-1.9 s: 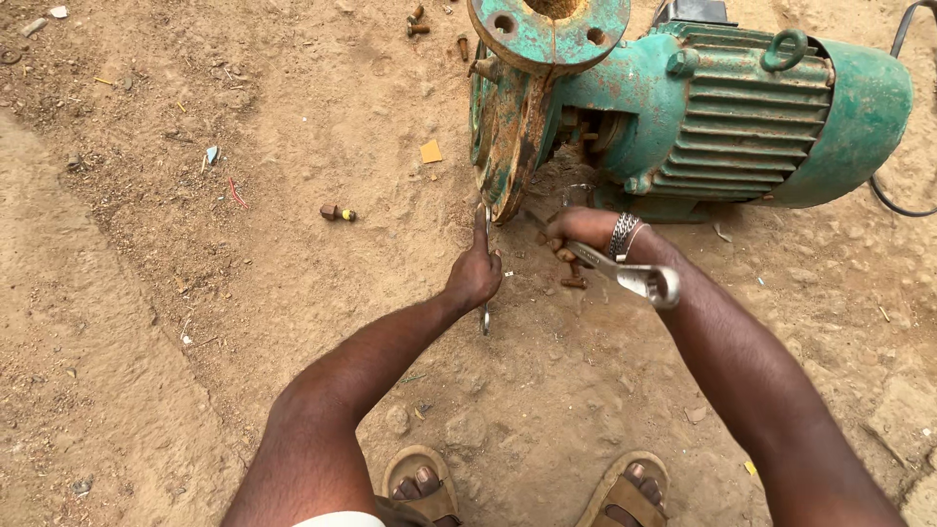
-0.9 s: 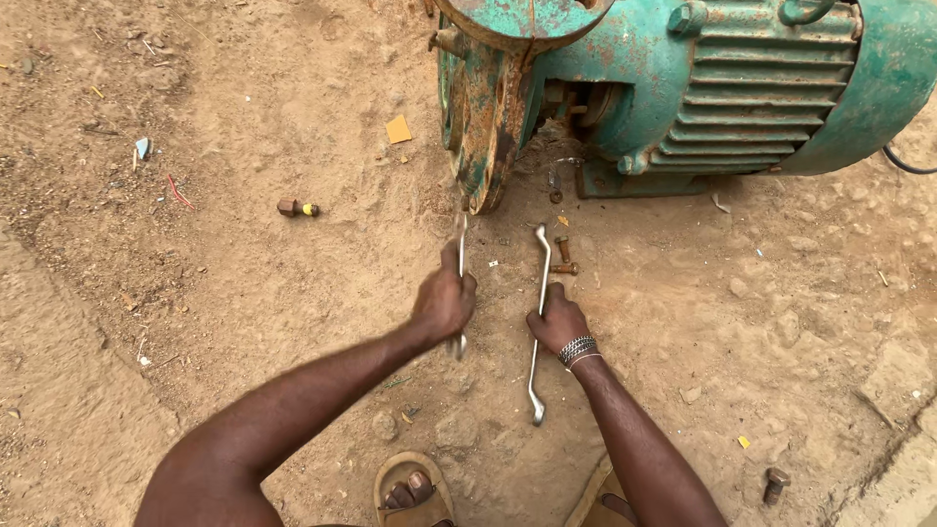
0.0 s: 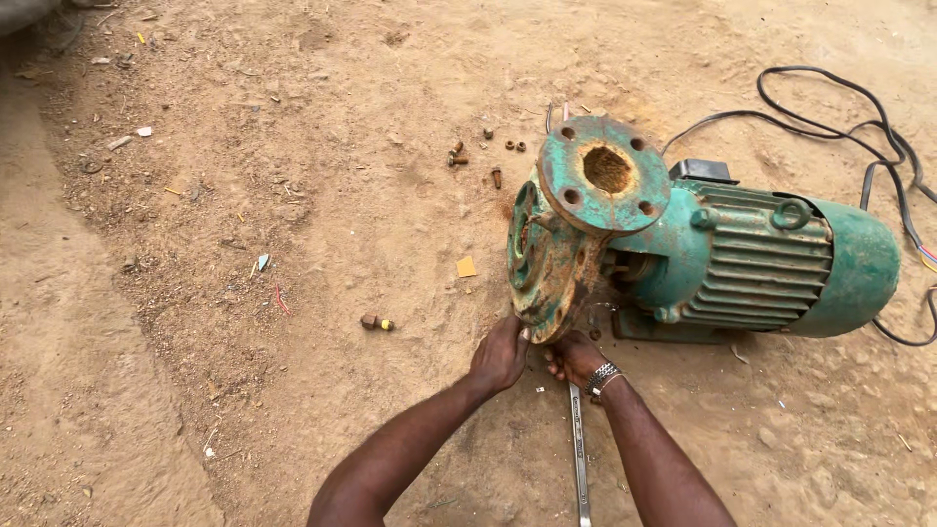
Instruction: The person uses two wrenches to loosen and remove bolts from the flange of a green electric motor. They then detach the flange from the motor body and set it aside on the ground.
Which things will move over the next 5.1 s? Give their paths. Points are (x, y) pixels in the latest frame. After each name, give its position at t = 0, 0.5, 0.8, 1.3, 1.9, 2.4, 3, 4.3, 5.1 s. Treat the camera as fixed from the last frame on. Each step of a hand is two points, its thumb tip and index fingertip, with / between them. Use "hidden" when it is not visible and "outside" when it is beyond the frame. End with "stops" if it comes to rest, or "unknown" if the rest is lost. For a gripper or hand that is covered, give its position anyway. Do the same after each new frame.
left hand: (530, 322)/(525, 316) (514, 316)/(509, 321) (513, 320)/(510, 322) (514, 320)/(513, 323) (518, 324)/(513, 333) (522, 329)/(524, 319) (512, 327)/(516, 323) (506, 325)/(508, 330) (509, 323)/(510, 333)
right hand: (538, 326)/(535, 335) (534, 326)/(529, 309) (528, 319)/(515, 323) (531, 335)/(523, 332) (534, 329)/(525, 333) (535, 321)/(528, 345) (536, 337)/(529, 326) stops

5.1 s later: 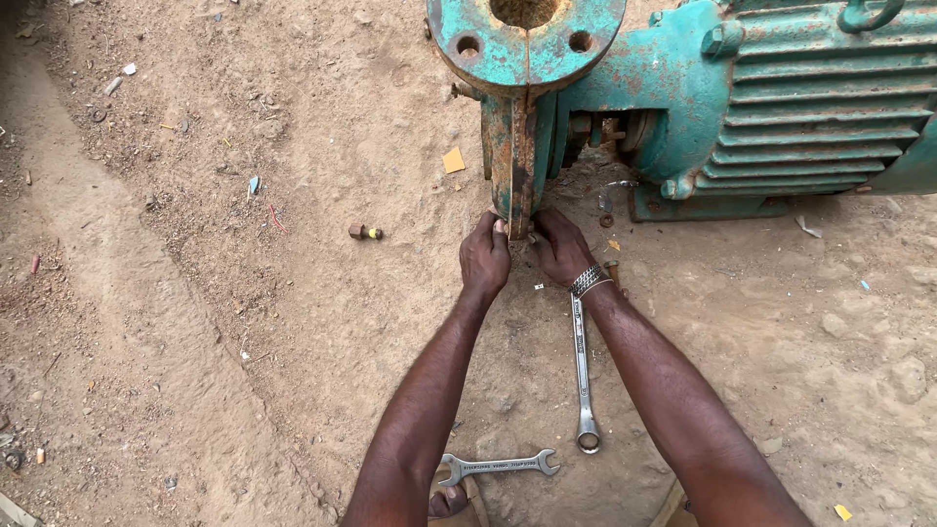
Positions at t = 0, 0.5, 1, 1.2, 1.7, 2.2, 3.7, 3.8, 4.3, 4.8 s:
right hand: (529, 228)/(523, 214) (536, 211)/(519, 233) (540, 230)/(534, 209) (533, 220)/(525, 225) (529, 213)/(521, 226) (537, 204)/(522, 227) (519, 224)/(523, 211) (528, 217)/(529, 213) (517, 223)/(521, 215) (524, 204)/(516, 227)

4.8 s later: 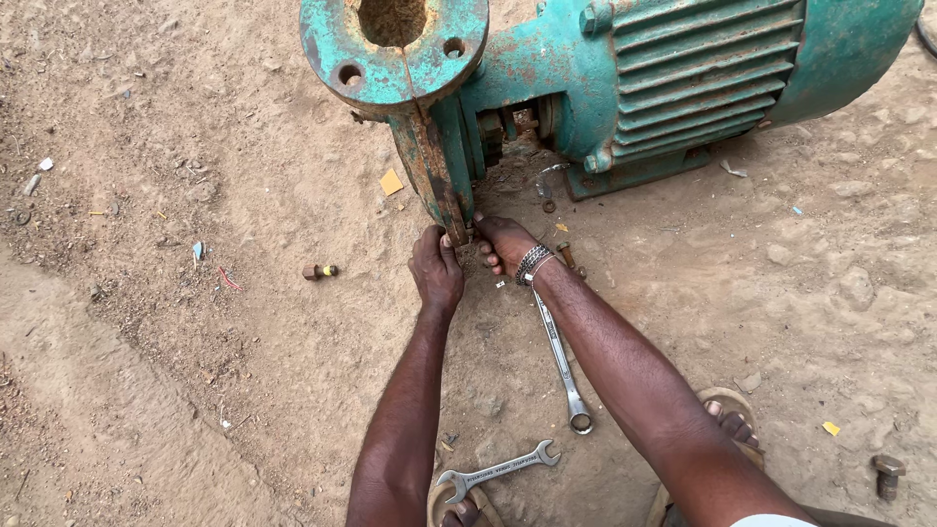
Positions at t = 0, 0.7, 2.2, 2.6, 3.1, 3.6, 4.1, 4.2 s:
long silver ring wrench: (553, 338) (553, 338) (553, 338) (553, 338) (553, 338) (561, 309) (523, 322) (516, 324)
small rusty nut: (475, 232) (476, 233) (479, 237) (462, 276) stops
right hand: (466, 208)/(464, 232) (467, 230)/(466, 224) (475, 210)/(469, 218) (488, 211)/(482, 207) (482, 258)/(507, 255) (547, 287)/(557, 279) (516, 277)/(503, 288) (508, 282)/(496, 295)

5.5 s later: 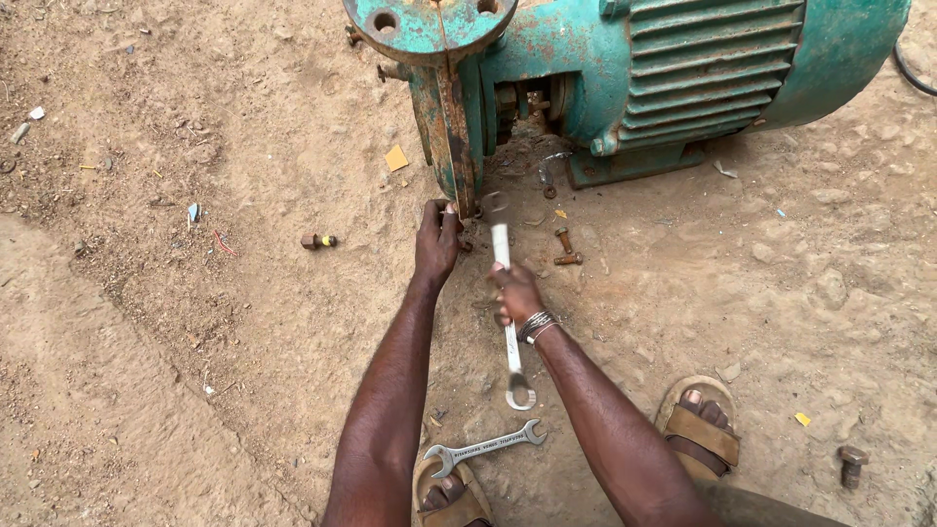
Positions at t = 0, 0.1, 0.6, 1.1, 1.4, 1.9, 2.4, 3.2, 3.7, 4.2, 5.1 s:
long silver ring wrench: (507, 300) (513, 296) (507, 299) (507, 297) (505, 298) (515, 294) (515, 299) (523, 313) (524, 315) (523, 315) (514, 321)
left hand: (453, 193)/(456, 200) (453, 195)/(457, 202) (451, 196)/(456, 200) (452, 194)/(450, 192) (451, 197)/(450, 191) (452, 199)/(447, 190) (446, 198)/(447, 212) (437, 184)/(449, 221) (437, 183)/(449, 206) (452, 198)/(450, 190) (440, 183)/(450, 218)
right hand: (505, 254)/(496, 265) (499, 260)/(491, 269) (493, 257)/(489, 272) (503, 247)/(497, 264) (504, 252)/(499, 264) (495, 251)/(490, 265) (492, 263)/(490, 274) (499, 280)/(499, 292) (500, 280)/(499, 293) (501, 283)/(499, 291) (545, 261)/(537, 231)

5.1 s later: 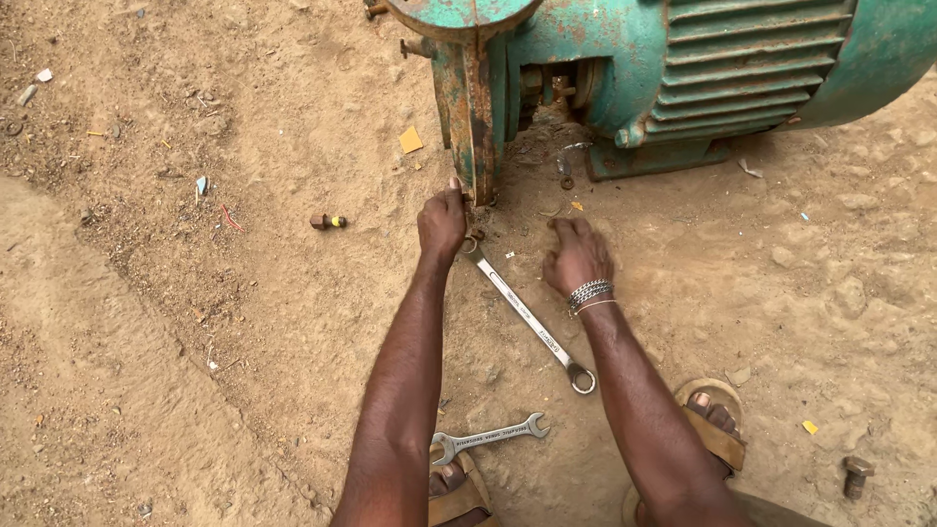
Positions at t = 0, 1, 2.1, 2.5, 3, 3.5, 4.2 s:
left hand: (456, 168)/(464, 204) (463, 175)/(465, 183) (464, 170)/(470, 180) (453, 160)/(462, 209) (462, 177)/(473, 194) (466, 182)/(466, 177) (466, 179)/(462, 178)
right hand: (558, 253)/(551, 222) (561, 176)/(558, 165) (466, 241)/(461, 229) (493, 217)/(498, 219) (506, 225)/(505, 230) (527, 220)/(507, 222) (556, 227)/(531, 219)

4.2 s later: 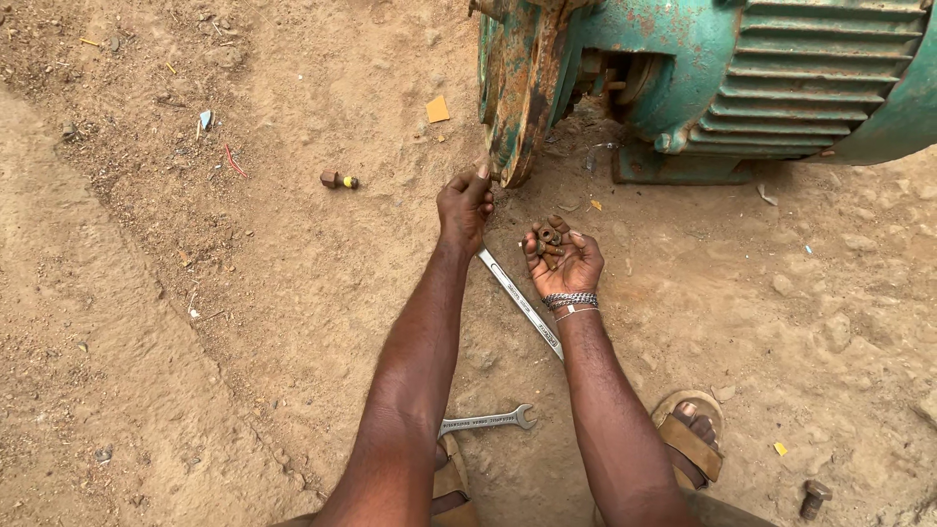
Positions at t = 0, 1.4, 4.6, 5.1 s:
left hand: (494, 160)/(489, 158) (403, 125)/(412, 122) outside outside
right hand: (576, 223)/(550, 212) outside outside unknown

